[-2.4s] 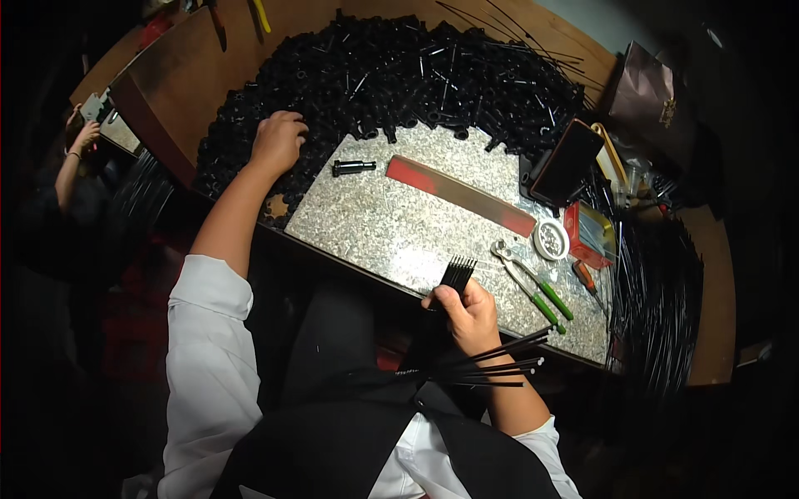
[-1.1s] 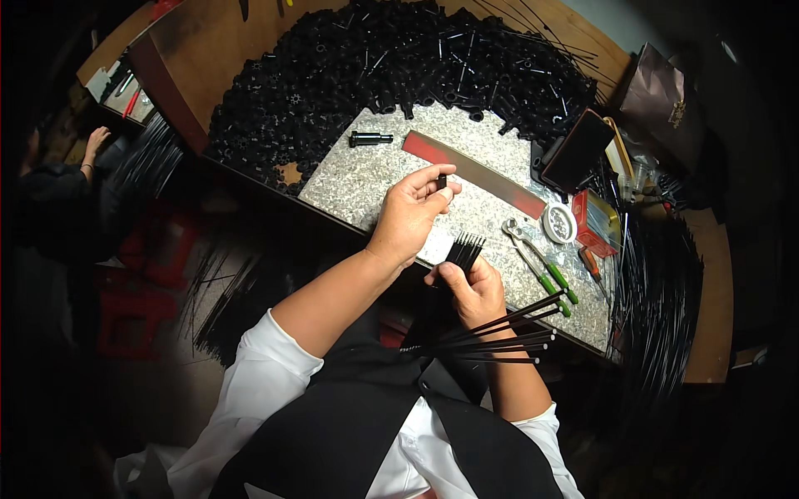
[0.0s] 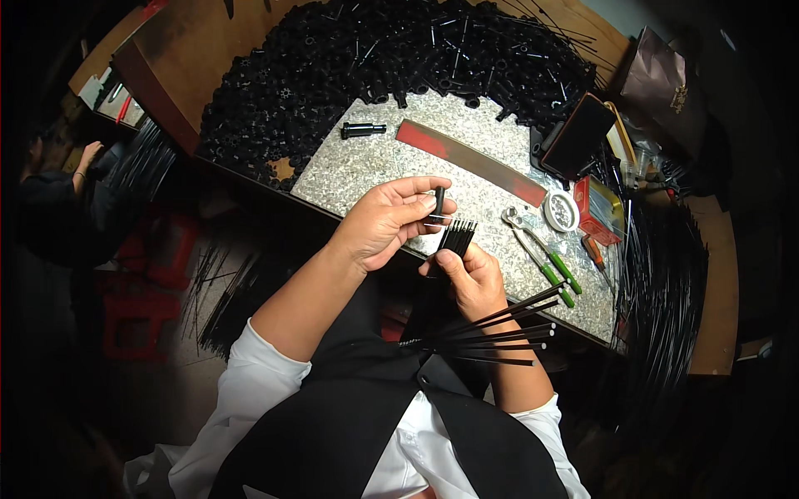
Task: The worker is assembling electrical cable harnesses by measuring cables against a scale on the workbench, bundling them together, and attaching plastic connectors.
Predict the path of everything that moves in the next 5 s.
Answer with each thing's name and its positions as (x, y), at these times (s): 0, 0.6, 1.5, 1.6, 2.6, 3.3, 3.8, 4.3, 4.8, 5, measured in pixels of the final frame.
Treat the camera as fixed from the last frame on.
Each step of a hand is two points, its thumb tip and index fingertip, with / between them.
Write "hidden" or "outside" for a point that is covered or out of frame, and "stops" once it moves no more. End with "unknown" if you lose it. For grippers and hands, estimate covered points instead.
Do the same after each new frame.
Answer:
bundle of thin black rods: (439, 281) (441, 281) (449, 282) (450, 282) (480, 281) (394, 254) (382, 247) (431, 271) (422, 280) (415, 277)
small black plastic connector: (438, 205) (449, 208) (463, 214) (464, 214) (488, 206) (413, 188) (403, 183) (456, 211) hidden hidden
black cylindrical sleeve: (363, 130) (363, 130) (363, 130) (363, 130) (363, 130) (363, 130) (377, 125) (494, 200) (481, 202) (476, 208)
thin silver wire: (436, 217) (451, 224) (470, 228) (472, 229) (509, 217) (421, 196) (412, 194) hidden hidden hidden
left hand: (432, 200)/(446, 184) (440, 205)/(457, 191) (455, 237)/(467, 218) (456, 238)/(469, 219) (474, 208)/(497, 214) (392, 198)/(426, 193) (382, 192)/(420, 191) (435, 220)/(467, 224) (425, 228)/(456, 245) (419, 230)/(448, 241)
right hand: (440, 250)/(430, 258) (438, 255)/(428, 256) (449, 262)/(446, 257) (450, 261)/(448, 258) (472, 248)/(481, 261) (428, 124)/(439, 121) (356, 116)/(351, 100) (485, 175)/(480, 181) (443, 196)/(447, 167) (434, 196)/(448, 170)

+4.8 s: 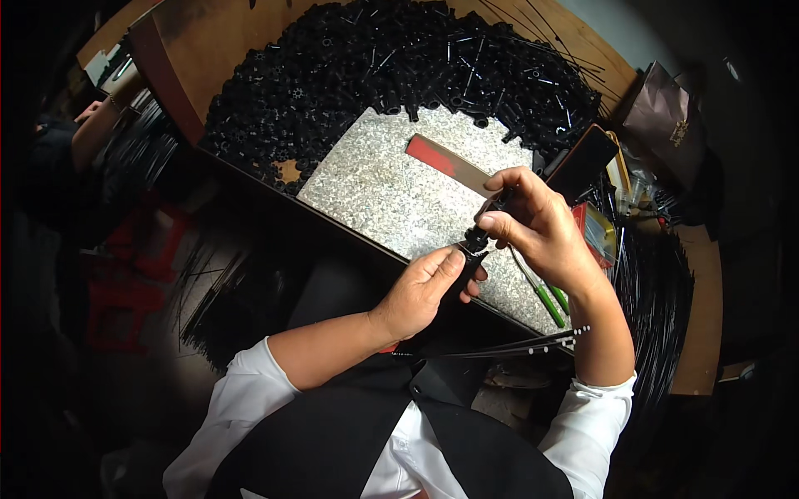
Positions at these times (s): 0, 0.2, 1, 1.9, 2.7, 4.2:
bundle of thin black rods: (451, 299) (445, 297) (444, 282) (447, 280) (502, 295) (539, 282)
black cylindrical sleeve: (488, 222) (483, 227) (479, 221) (473, 220) (447, 206) (437, 201)
left hand: (459, 251)/(483, 268) (454, 252)/(476, 264) (451, 240)/(475, 245) (460, 230)/(479, 249) (512, 229)/(525, 232) (546, 248)/(553, 240)
right hand: (483, 222)/(486, 194) (472, 221)/(487, 197) (470, 221)/(480, 193) (469, 254)/(475, 234) (514, 257)/(503, 271) (547, 273)/(533, 285)

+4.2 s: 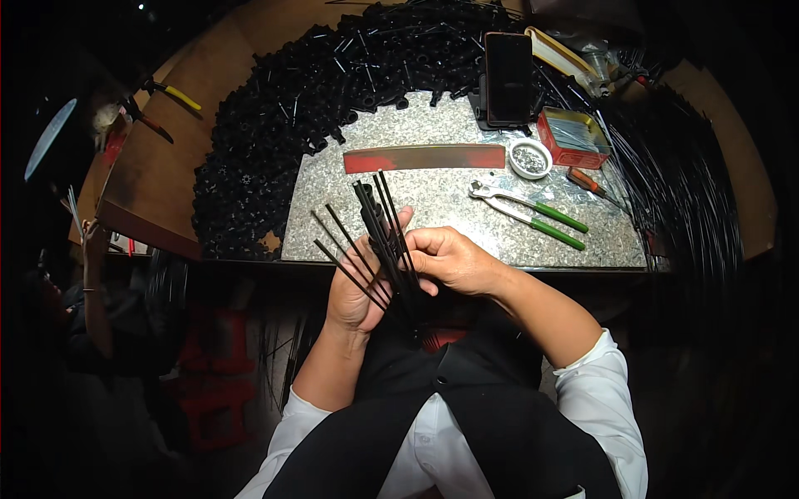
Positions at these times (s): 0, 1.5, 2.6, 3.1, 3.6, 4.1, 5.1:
bundle of thin black rods: (395, 268) (267, 269) (263, 273) (261, 281) (260, 284) (251, 282) (247, 289)
black cylindrical sleeve: (372, 215) (273, 238) (258, 255) (262, 271) (262, 274) (253, 272) (251, 282)
left hand: (365, 240)/(399, 218) (293, 266)/(286, 253) (297, 269)/(280, 254) (303, 281)/(287, 276) (306, 286)/(286, 274) (296, 283)/(282, 277) (291, 288)/(271, 278)
right hand: (400, 255)/(399, 271) (313, 280)/(332, 277) (306, 283)/(320, 281) (309, 291)/(322, 286) (307, 294)/(317, 284) (300, 293)/(302, 288) (293, 297)/(309, 293)

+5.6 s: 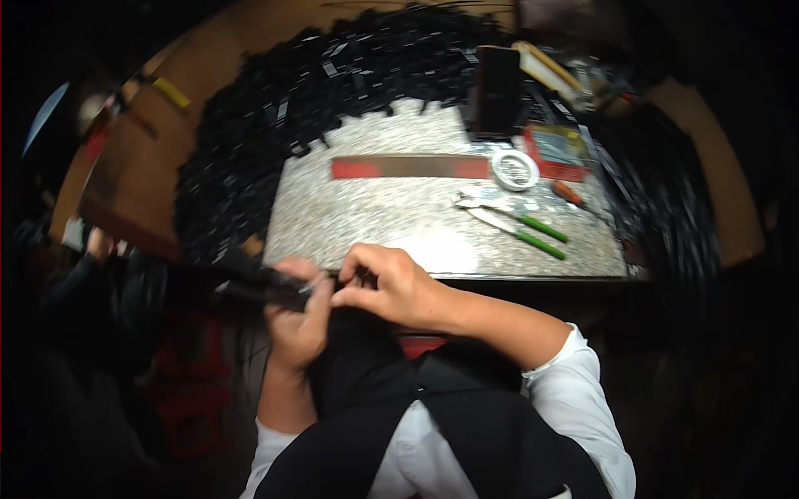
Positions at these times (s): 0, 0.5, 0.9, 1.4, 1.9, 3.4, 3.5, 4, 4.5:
bundle of thin black rods: (275, 288) (306, 235) (346, 251) (288, 301) (278, 304) (283, 303) (283, 296) (296, 293) (283, 289)
black cylindrical sleeve: (277, 283) (301, 225) (343, 244) (283, 288) (275, 291) (289, 292) (288, 284) (301, 281) (285, 278)
green-handled pincers: (512, 225) (514, 206) (514, 200) (417, 256) (393, 279) (412, 324) (405, 309) (409, 295) (413, 293)
thin silver wire: (303, 262) (335, 226) (378, 246) (313, 292) (299, 300) (314, 304) (312, 298) (322, 296) (302, 291)
left hand: (322, 283)/(317, 272) (344, 223)/(346, 229) (394, 239)/(385, 252) (345, 329)/(309, 274) (330, 326)/(302, 275) (319, 348)/(326, 304) (327, 341)/(328, 298) (348, 341)/(329, 305) (311, 329)/(322, 268)
right hand: (341, 298)/(354, 277) (540, 233)/(557, 216) (550, 217)/(565, 217) (437, 260)/(445, 246) (402, 285)/(408, 266) (404, 368)/(405, 352) (402, 338)/(393, 303) (409, 322)/(410, 296) (433, 307)/(426, 287)

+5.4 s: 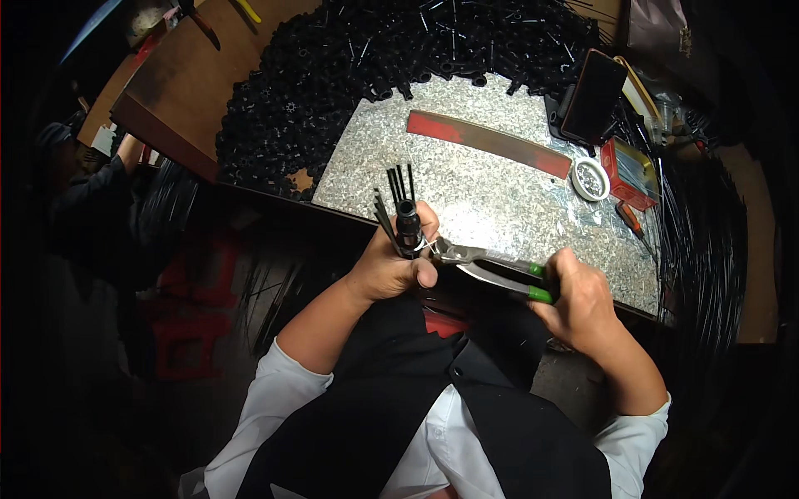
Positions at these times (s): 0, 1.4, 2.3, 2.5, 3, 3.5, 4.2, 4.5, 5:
bundle of thin black rods: (399, 236) (442, 270) (425, 245) (422, 246) (420, 240) (414, 233) (421, 243) (417, 239) (422, 248)
black cylindrical sleeve: (408, 225) (458, 269) (443, 239) (440, 242) (436, 235) (424, 225) (431, 237) (427, 233) (434, 241)
green-handled pincers: (502, 271) (523, 326) (510, 309) (509, 292) (498, 281) (519, 261) (562, 158) (562, 153) (569, 194)
left hand: (428, 282)/(423, 241) (466, 323)/(483, 266) (459, 311)/(474, 265) (466, 303)/(474, 261) (460, 303)/(459, 246) (455, 285)/(452, 229) (467, 295)/(460, 231) (468, 286)/(460, 232) (472, 294)/(458, 230)
right hand: (533, 302)/(550, 274) (547, 381)/(535, 357) (535, 354)/(534, 340) (534, 329)/(533, 285) (515, 311)/(510, 287) (546, 265)/(550, 256) (589, 175)/(592, 171) (591, 174)/(592, 166) (527, 210)/(524, 213)

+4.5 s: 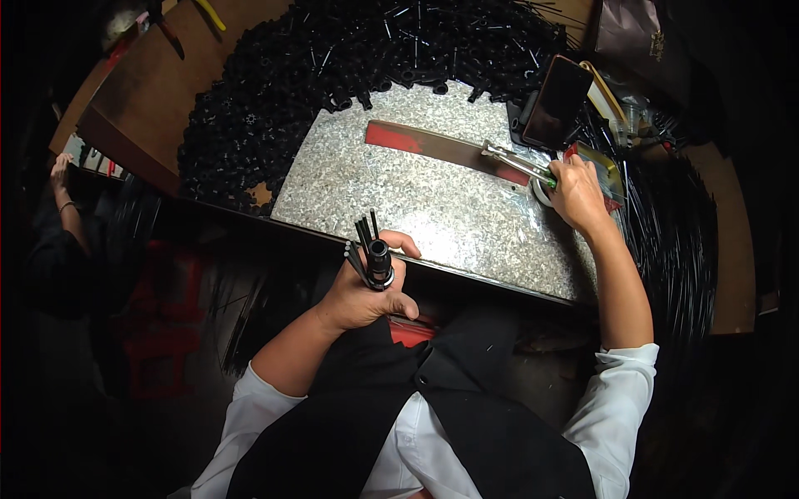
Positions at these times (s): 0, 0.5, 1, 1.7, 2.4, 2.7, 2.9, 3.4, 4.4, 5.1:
bundle of thin black rods: (368, 266) (373, 275) (344, 289) (344, 285) (292, 291) (257, 289) (275, 295) (292, 297) (317, 296) (258, 308)
black cylindrical sleeve: (378, 259) (385, 267) (357, 281) (357, 277) (298, 281) (261, 280) (280, 285) (299, 286) (326, 285) (165, 264)
green-handled pincers: (524, 165) (526, 217) (426, 293) (426, 290) (370, 262) (357, 319) (358, 320) (369, 320) (403, 322) (482, 273)
left hand: (422, 313)/(413, 256) (425, 322)/(411, 254) (391, 341)/(380, 268) (389, 337)/(375, 263) (325, 342)/(344, 259) (290, 335)/(325, 278) (302, 347)/(339, 292) (342, 344)/(349, 288) (375, 324)/(381, 304) (136, 257)/(189, 232)
right hand: (554, 186)/(555, 177) (483, 233)/(480, 236) (371, 300)/(370, 298) (368, 297)/(369, 292) (361, 329)/(370, 282) (419, 341)/(371, 287) (422, 340)/(372, 291) (429, 325)/(388, 289) (458, 335)/(423, 289) (382, 396)/(382, 335)

